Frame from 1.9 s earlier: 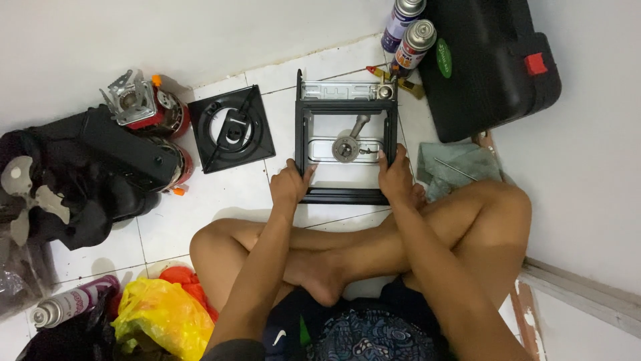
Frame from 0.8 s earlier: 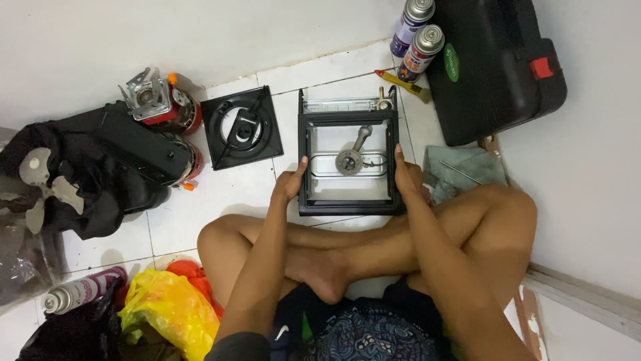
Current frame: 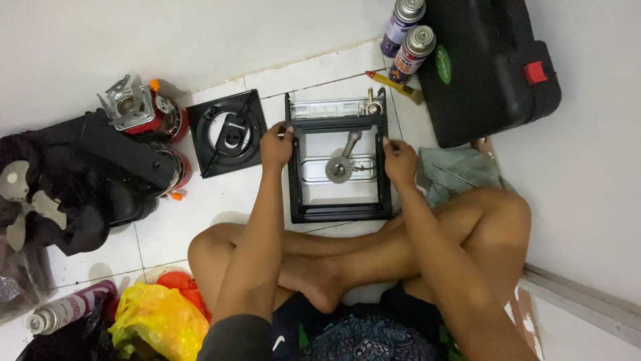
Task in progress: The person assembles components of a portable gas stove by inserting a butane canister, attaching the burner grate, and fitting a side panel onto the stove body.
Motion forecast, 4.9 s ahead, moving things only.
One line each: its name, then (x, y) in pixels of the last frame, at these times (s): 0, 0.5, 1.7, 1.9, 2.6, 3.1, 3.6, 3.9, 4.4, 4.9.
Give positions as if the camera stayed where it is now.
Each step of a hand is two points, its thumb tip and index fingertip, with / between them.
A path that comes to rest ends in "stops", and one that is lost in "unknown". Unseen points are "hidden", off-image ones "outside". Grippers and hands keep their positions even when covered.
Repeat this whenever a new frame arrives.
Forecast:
black portable gas stove body: (339, 158) (339, 158) (340, 153) (341, 156) (341, 160) (335, 167) (337, 166) (334, 167) (329, 163) (325, 165)
left hand: (288, 128)/(283, 125) (287, 126)/(284, 127) (285, 119)/(285, 129) (288, 124)/(295, 143) (300, 130)/(297, 155) (299, 135)/(292, 159) (307, 137)/(295, 155) (319, 150)/(301, 161) (334, 165)/(300, 160) (298, 159)/(288, 161)
right hand: (385, 137)/(390, 144) (386, 119)/(390, 121) (389, 118)/(390, 127) (390, 125)/(388, 140) (392, 125)/(387, 147) (372, 170)/(389, 154) (333, 238)/(332, 216) (348, 239)/(348, 217) (356, 234)/(355, 213) (431, 178)/(413, 171)

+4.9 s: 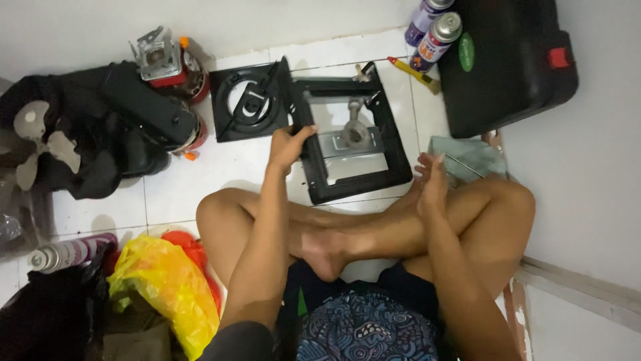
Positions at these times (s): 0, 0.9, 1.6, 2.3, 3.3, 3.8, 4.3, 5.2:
black portable gas stove body: (343, 134) (356, 149) (355, 132) (373, 146) (398, 148) (402, 148) (397, 145) (397, 142)
left hand: (318, 123)/(305, 129) (300, 131)/(303, 142) (360, 130)/(330, 147) (360, 186)/(350, 165) (337, 181)/(351, 130) (341, 181)/(349, 132) (341, 178)/(331, 127) (345, 178)/(343, 132)
right hand: (443, 157)/(425, 152) (406, 177)/(415, 148) (368, 202)/(378, 155) (417, 176)/(415, 138) (428, 171)/(417, 132) (377, 171)/(375, 128) (360, 129)/(362, 130) (358, 130)/(362, 132)

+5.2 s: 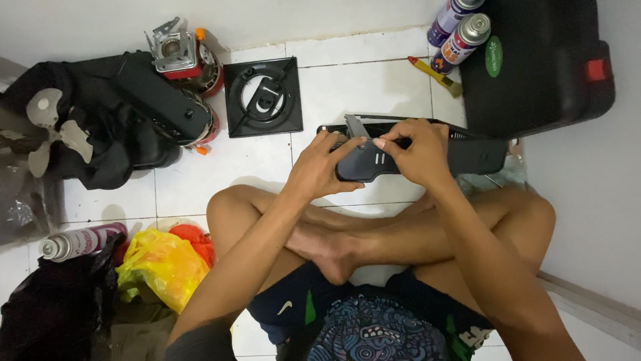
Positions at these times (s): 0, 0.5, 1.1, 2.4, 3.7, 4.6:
black portable gas stove body: (419, 152) (421, 150) (423, 171) (418, 172) (410, 158) (411, 180)
left hand: (361, 186)/(362, 139) (363, 184)/(361, 135) (363, 205)/(362, 154) (356, 194)/(356, 154) (279, 93)/(277, 93) (306, 169)/(310, 166)
right hand: (379, 139)/(383, 140) (373, 182)/(378, 134) (380, 192)/(376, 153) (370, 197)/(370, 157) (373, 188)/(374, 144) (369, 207)/(368, 166)

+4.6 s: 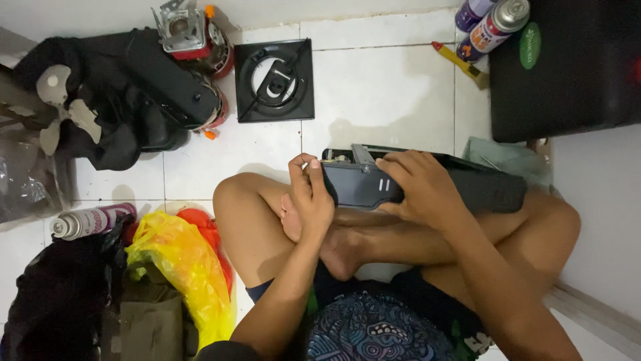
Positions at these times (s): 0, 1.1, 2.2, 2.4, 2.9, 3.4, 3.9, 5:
black portable gas stove body: (423, 183) (418, 170) (419, 169) (421, 170) (424, 176) stops
left hand: (312, 165)/(316, 162) (320, 177)/(322, 178) (322, 166)/(324, 162) (321, 165)/(324, 162) (320, 165)/(322, 161) (322, 165)/(324, 161) (324, 164)/(327, 161) (327, 164)/(329, 161)
right hand: (376, 207)/(378, 164) (389, 180)/(387, 179) (384, 165)/(384, 163) (381, 168)/(381, 164) (384, 210)/(381, 161) (407, 170)/(402, 159) (406, 160)/(405, 163) (398, 161)/(398, 164)

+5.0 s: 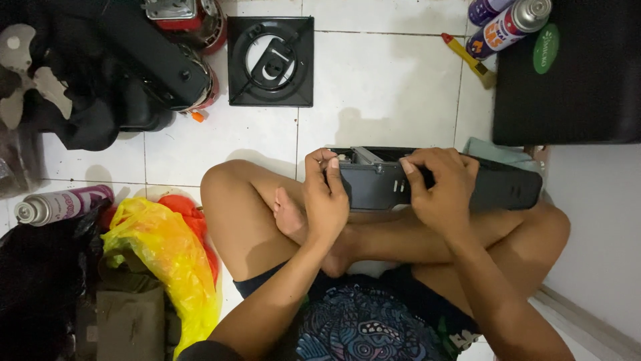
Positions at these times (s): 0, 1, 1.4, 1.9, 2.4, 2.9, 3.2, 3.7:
black portable gas stove body: (433, 180) (440, 184) (441, 184) (443, 183) (439, 180) (446, 180) stops
left hand: (330, 161)/(332, 158) (332, 162)/(336, 159) (336, 160)/(339, 158) (341, 160)/(345, 158) (353, 164)/(355, 162) (379, 162)/(381, 161) stops
right hand: (405, 162)/(404, 165) (368, 220)/(381, 164) (368, 216)/(379, 163) (369, 213)/(380, 159) (372, 210)/(389, 152) stops

